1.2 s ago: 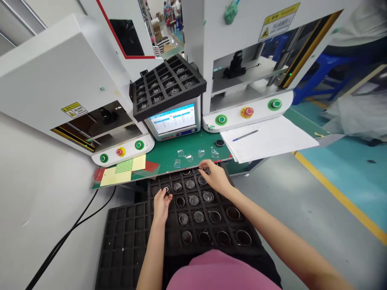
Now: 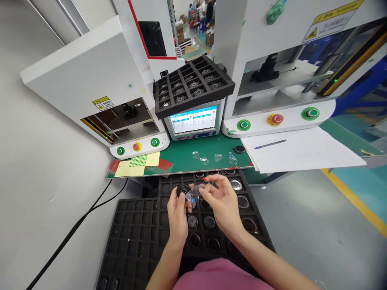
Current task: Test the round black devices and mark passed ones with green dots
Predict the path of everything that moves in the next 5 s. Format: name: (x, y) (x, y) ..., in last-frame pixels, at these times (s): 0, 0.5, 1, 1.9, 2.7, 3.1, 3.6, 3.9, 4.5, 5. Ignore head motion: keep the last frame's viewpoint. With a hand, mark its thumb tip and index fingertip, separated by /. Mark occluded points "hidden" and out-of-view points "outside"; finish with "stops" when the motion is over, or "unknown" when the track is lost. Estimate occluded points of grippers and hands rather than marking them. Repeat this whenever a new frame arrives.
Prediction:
round black watch device: (183, 192) (188, 194) (180, 186) (189, 175) stops
round black watch device: (239, 149) (239, 149) (239, 149) (239, 149) (225, 168) (218, 198) (212, 206) (212, 209) (211, 205) (175, 188)
left hand: (186, 190)/(187, 187) (184, 193)/(192, 189) (186, 186)/(183, 185) (221, 156)/(221, 160) (234, 164)/(233, 166) (221, 199)/(225, 195) (211, 209)/(219, 202) (211, 212)/(218, 205) (210, 209)/(217, 201) (176, 188)/(174, 184)
right hand: (200, 189)/(209, 180) (195, 193)/(205, 184) (215, 193)/(217, 193) (217, 200)/(215, 198) (233, 192)/(234, 191) (239, 200)/(262, 192) (231, 205)/(248, 200) (230, 209)/(240, 201) (232, 205)/(248, 201) (213, 156)/(216, 149)

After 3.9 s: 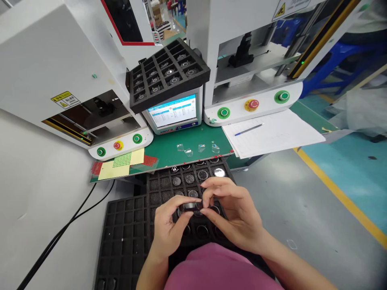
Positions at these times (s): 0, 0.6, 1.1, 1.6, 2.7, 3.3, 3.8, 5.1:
round black watch device: (190, 206) (189, 202) (155, 188) (150, 197) (170, 194) (167, 196) (170, 232) (158, 251)
round black watch device: (111, 284) (111, 284) (111, 284) (111, 284) (111, 284) (111, 284) (111, 284) outside
clear protective film: (180, 147) (180, 147) (180, 147) (173, 141) (183, 192) (173, 193) (173, 230) hidden
left hand: (189, 209)/(196, 202) (189, 206)/(195, 198) (155, 189)/(154, 184) (150, 193)/(152, 194) (171, 199)/(178, 187) (166, 195)/(167, 194) (171, 236)/(174, 235) (114, 286)/(111, 287)
right hand: (205, 206)/(211, 199) (207, 202)/(218, 198) (193, 149)/(195, 142) (166, 139)/(166, 136) (183, 194)/(191, 186) (194, 178)/(205, 171) (219, 195)/(229, 194) (188, 211)/(199, 208)

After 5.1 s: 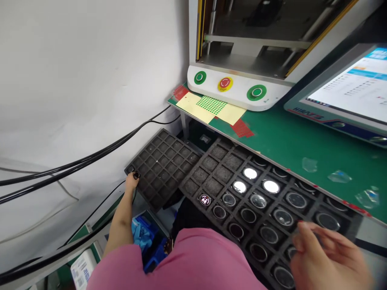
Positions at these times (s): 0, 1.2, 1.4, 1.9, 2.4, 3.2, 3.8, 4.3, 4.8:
left hand: (139, 174)/(137, 172) (342, 252)/(349, 228) outside/(382, 235) (373, 260)/(342, 272) outside unknown

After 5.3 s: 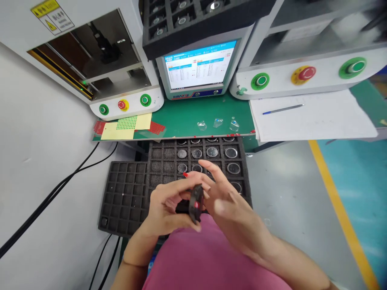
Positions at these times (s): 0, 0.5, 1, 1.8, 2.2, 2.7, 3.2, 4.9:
round black watch device: (197, 204) (189, 190) (196, 194) (200, 198) (201, 206) (206, 211) (204, 210) (198, 182)
left hand: (202, 237)/(200, 179) (185, 180)/(193, 189) (200, 199)/(214, 189) (203, 202)/(216, 195) (184, 183)/(204, 197) (196, 183)/(209, 203) (196, 186)/(204, 199) (107, 226)/(103, 227)
right hand: (211, 201)/(202, 164) (209, 185)/(208, 171) (205, 187)/(205, 176) (214, 184)/(205, 178) (230, 200)/(249, 181) (218, 201)/(246, 176) (219, 201)/(251, 185) unknown

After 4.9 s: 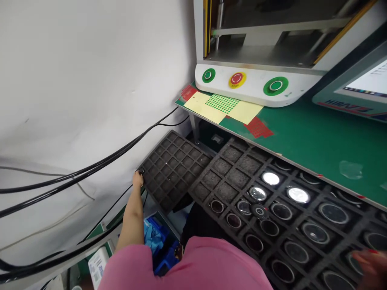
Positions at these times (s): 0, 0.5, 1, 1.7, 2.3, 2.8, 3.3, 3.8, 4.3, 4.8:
round black watch device: (141, 171) (142, 168) (159, 160) hidden hidden hidden hidden hidden hidden hidden
left hand: (145, 172)/(141, 170) (145, 168)/(142, 166) (160, 157)/(164, 159) (366, 275)/(354, 257) unknown

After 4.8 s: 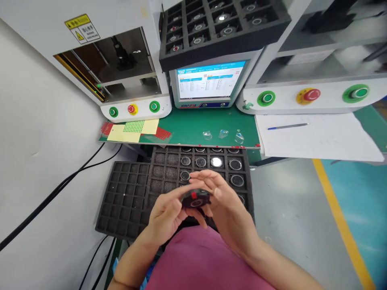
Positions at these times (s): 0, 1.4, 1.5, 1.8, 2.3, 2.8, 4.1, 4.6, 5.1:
round black watch device: (196, 199) (210, 213) (211, 215) (213, 224) (216, 227) (207, 225) hidden (248, 197) (255, 198)
left hand: (186, 209)/(206, 185) (214, 216)/(223, 214) (216, 218)/(224, 217) (212, 212)/(223, 224) (207, 204)/(225, 228) (202, 198)/(217, 231) unknown
right hand: (212, 187)/(200, 177) (217, 208)/(216, 213) (219, 208)/(217, 216) (242, 219)/(225, 198) (216, 243)/(248, 204) (209, 245)/(229, 202) unknown

